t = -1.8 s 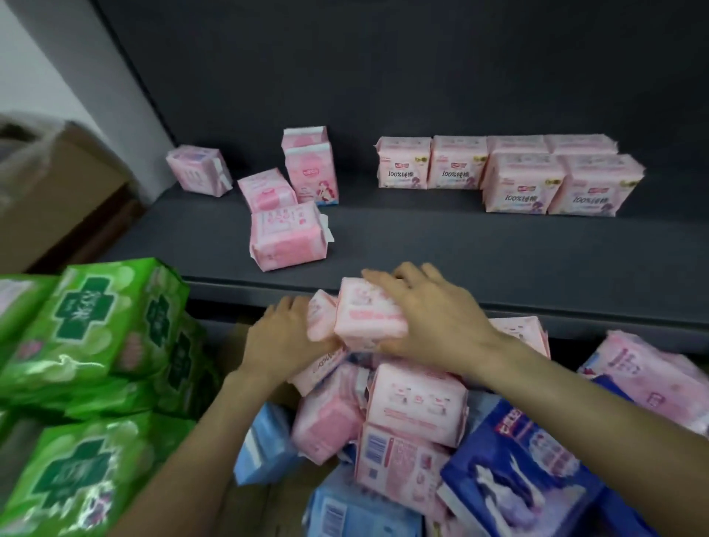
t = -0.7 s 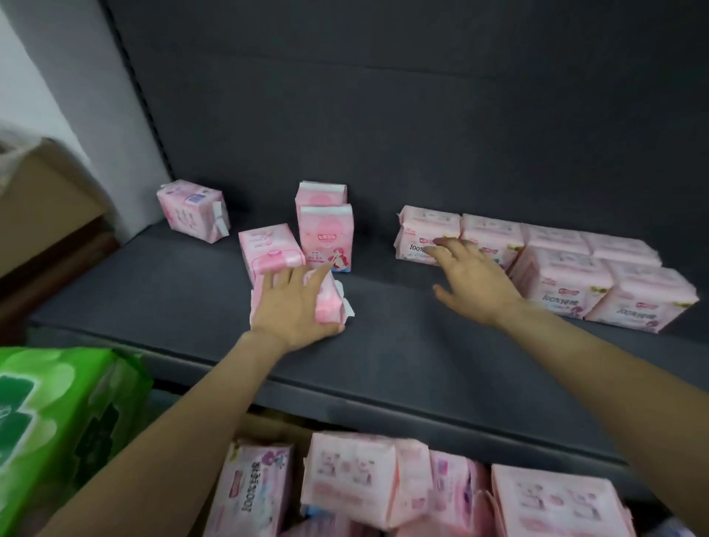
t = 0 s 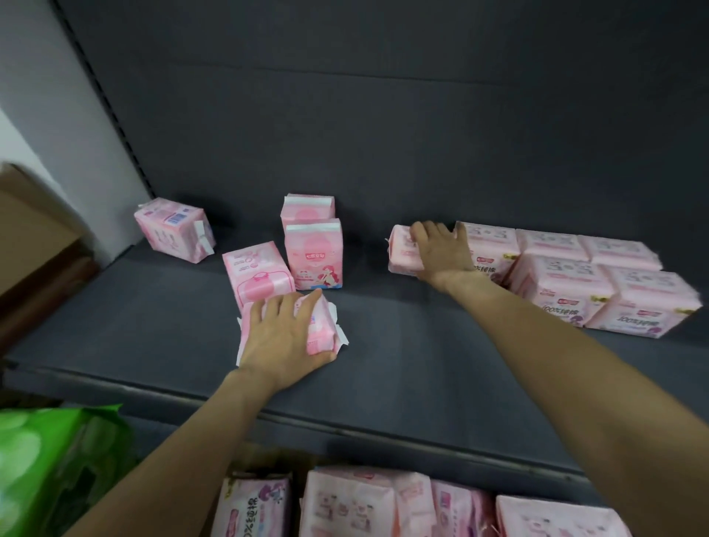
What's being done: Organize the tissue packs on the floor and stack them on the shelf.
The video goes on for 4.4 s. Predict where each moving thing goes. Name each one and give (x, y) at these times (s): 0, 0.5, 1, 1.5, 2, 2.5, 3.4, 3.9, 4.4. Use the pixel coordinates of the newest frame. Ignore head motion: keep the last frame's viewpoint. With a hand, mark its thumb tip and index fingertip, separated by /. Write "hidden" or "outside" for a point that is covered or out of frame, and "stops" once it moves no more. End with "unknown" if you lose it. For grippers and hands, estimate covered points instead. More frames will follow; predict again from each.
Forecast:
pink tissue pack with white flaps: (290, 328) (334, 311) outside outside outside outside stops
pale pink cotton tissue pack: (419, 250) (611, 392) outside hidden outside hidden hidden hidden hidden
pale pink cotton tissue pack: (563, 290) (563, 290) (563, 290) (563, 290) (563, 290) (563, 290) (570, 297) (634, 347) outside
pale pink cotton tissue pack: (646, 302) (646, 302) (646, 302) (646, 302) (646, 302) (646, 302) (643, 307) outside outside
left hand: (336, 348)/(311, 302) (364, 350)/(329, 271) outside/(683, 481) outside outside outside (585, 326)/(570, 259) (651, 392)/(611, 317) outside
right hand: (424, 268)/(417, 231) (569, 412)/(585, 327) outside outside outside outside (630, 334)/(639, 272) outside outside

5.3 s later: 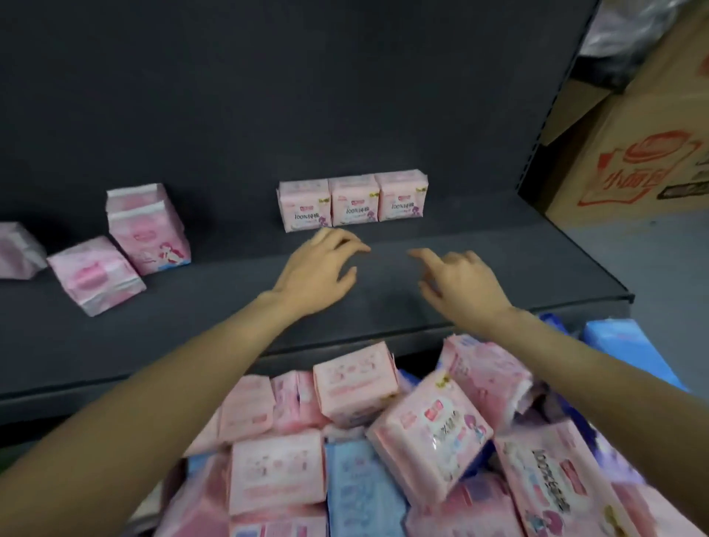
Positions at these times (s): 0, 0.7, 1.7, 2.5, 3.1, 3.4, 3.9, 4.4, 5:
pale pink cotton tissue pack: (305, 205) (305, 199) (315, 277) outside outside outside stops
pale pink cotton tissue pack: (354, 199) (350, 193) (412, 261) outside outside outside stops
pale pink cotton tissue pack: (402, 195) (402, 195) (402, 195) (402, 195) (402, 195) (402, 195) (402, 195) (399, 189) (364, 213)
left hand: (352, 268)/(363, 248) (310, 214)/(293, 171) (296, 259)/(298, 266) outside outside/(354, 499) outside/(375, 517) (368, 254)/(365, 230) (358, 257)/(341, 238) (341, 257)/(335, 248)
right hand: (428, 284)/(415, 255) (356, 213)/(351, 163) (412, 249)/(434, 219) outside/(498, 488) outside outside/(423, 512) (425, 255)/(416, 239) (403, 216)/(390, 174) (377, 231)/(372, 203)

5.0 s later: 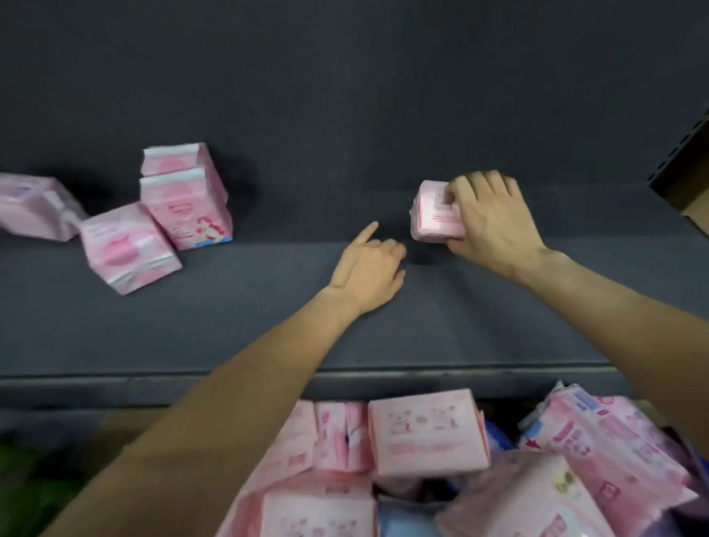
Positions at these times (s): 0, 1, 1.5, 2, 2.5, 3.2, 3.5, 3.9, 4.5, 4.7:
pale pink cotton tissue pack: (441, 211) (309, 309) outside outside outside stops
pink tissue pack with handbag print: (128, 247) (144, 269) (208, 471) outside outside stops
light pink tissue pack with white flap: (39, 206) (39, 206) (39, 206) (39, 206) (39, 206) (47, 216) (64, 215) (38, 272) outside outside
pink mermaid tissue pack: (186, 208) (186, 208) (186, 208) (186, 208) (186, 208) (180, 219) (172, 221) (133, 309) outside outside
left hand: (406, 268)/(396, 253) (136, 259)/(119, 244) outside/(167, 439) outside (21, 428)/(63, 390) (38, 234)/(30, 171) (51, 232)/(25, 186) outside outside outside
right hand: (459, 239)/(458, 201) (295, 345)/(276, 263) outside/(356, 506) outside (209, 390)/(193, 355) (183, 232)/(164, 166) (169, 247)/(179, 188) (60, 340)/(158, 234) outside/(247, 461) outside/(272, 465)

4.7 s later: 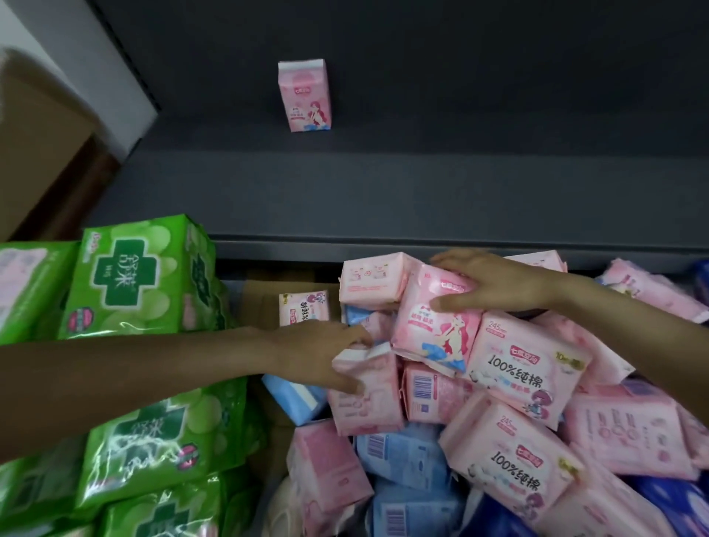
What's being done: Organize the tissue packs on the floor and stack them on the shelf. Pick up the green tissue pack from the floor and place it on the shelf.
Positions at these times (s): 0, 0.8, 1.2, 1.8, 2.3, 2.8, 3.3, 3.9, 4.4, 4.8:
pink mermaid tissue pack: (305, 96) (304, 95) (311, 102) (519, 184) outside (682, 418) outside hidden hidden hidden
green tissue pack: (30, 290) (30, 290) (30, 290) (30, 290) (30, 290) (30, 290) (30, 290) (22, 302) (29, 309) outside
green tissue pack: (142, 282) (142, 282) (142, 282) (142, 282) (142, 282) (142, 282) (142, 282) (156, 288) (160, 288) (155, 285)
left hand: (363, 386)/(371, 347) (301, 123)/(279, 67) (322, 107)/(288, 85) (473, 159)/(445, 147) (506, 307)/(477, 297) (554, 330)/(512, 311) (412, 257)/(432, 230) (69, 322)/(28, 279) (48, 327)/(4, 281) outside
right hand: (430, 302)/(424, 281) (332, 131)/(338, 91) (318, 119)/(335, 74) (522, 193)/(533, 121) outside/(699, 271) (694, 456)/(690, 363) (624, 376)/(618, 303) (116, 289)/(197, 258) (101, 292)/(194, 233) (122, 308)/(171, 223)

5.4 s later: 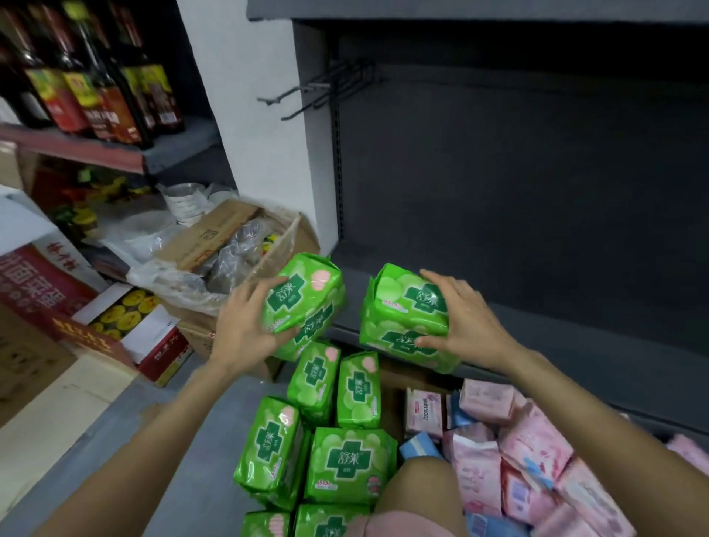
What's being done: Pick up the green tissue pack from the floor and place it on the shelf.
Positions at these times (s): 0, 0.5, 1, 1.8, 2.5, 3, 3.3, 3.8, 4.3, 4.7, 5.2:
green tissue pack: (299, 303) outside outside outside outside stops
green tissue pack: (410, 316) (537, 103) outside outside outside outside outside stops
green tissue pack: (359, 390) (359, 390) (359, 390) (359, 390) (359, 390) (359, 390) (359, 390) (359, 390) (359, 390) (356, 379) (367, 370)
left hand: (302, 329)/(286, 279) (390, 23)/outside outside outside outside outside outside (383, 223)/(385, 214) (314, 418)/(292, 384) (308, 445)/(269, 403) (300, 442)/(268, 403)
right hand: (413, 344)/(421, 271) (550, 166)/(581, 12) outside outside outside outside outside (427, 237)/(429, 225) (363, 422)/(367, 384) (328, 405)/(340, 366) (362, 388)/(375, 335)

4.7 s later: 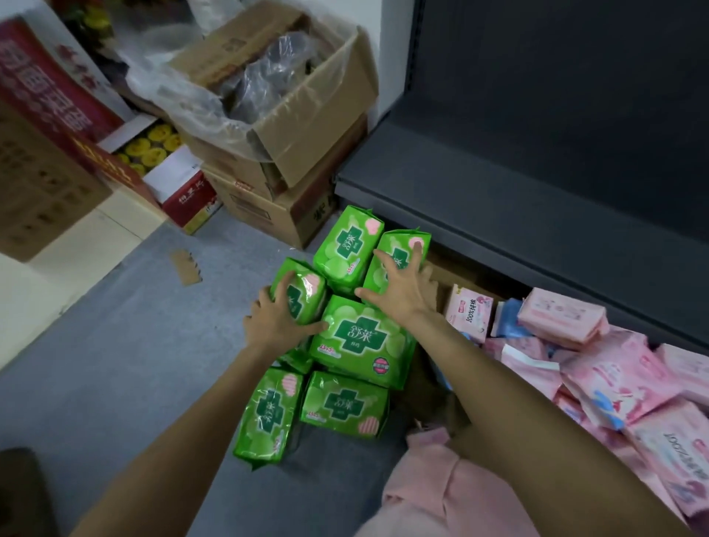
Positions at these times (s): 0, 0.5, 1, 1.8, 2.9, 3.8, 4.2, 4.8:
green tissue pack: (295, 308) (294, 309) (291, 310) (269, 268) hidden hidden hidden hidden
green tissue pack: (397, 261) (419, 250) (380, 298) (391, 250) hidden hidden hidden hidden
left hand: (328, 324)/(290, 273) (320, 320)/(289, 274) (266, 314)/(293, 280) (249, 282)/(264, 215) unknown
right hand: (356, 288)/(378, 248) (402, 276)/(432, 214) (359, 318)/(382, 256) (385, 265)/(415, 190) unknown

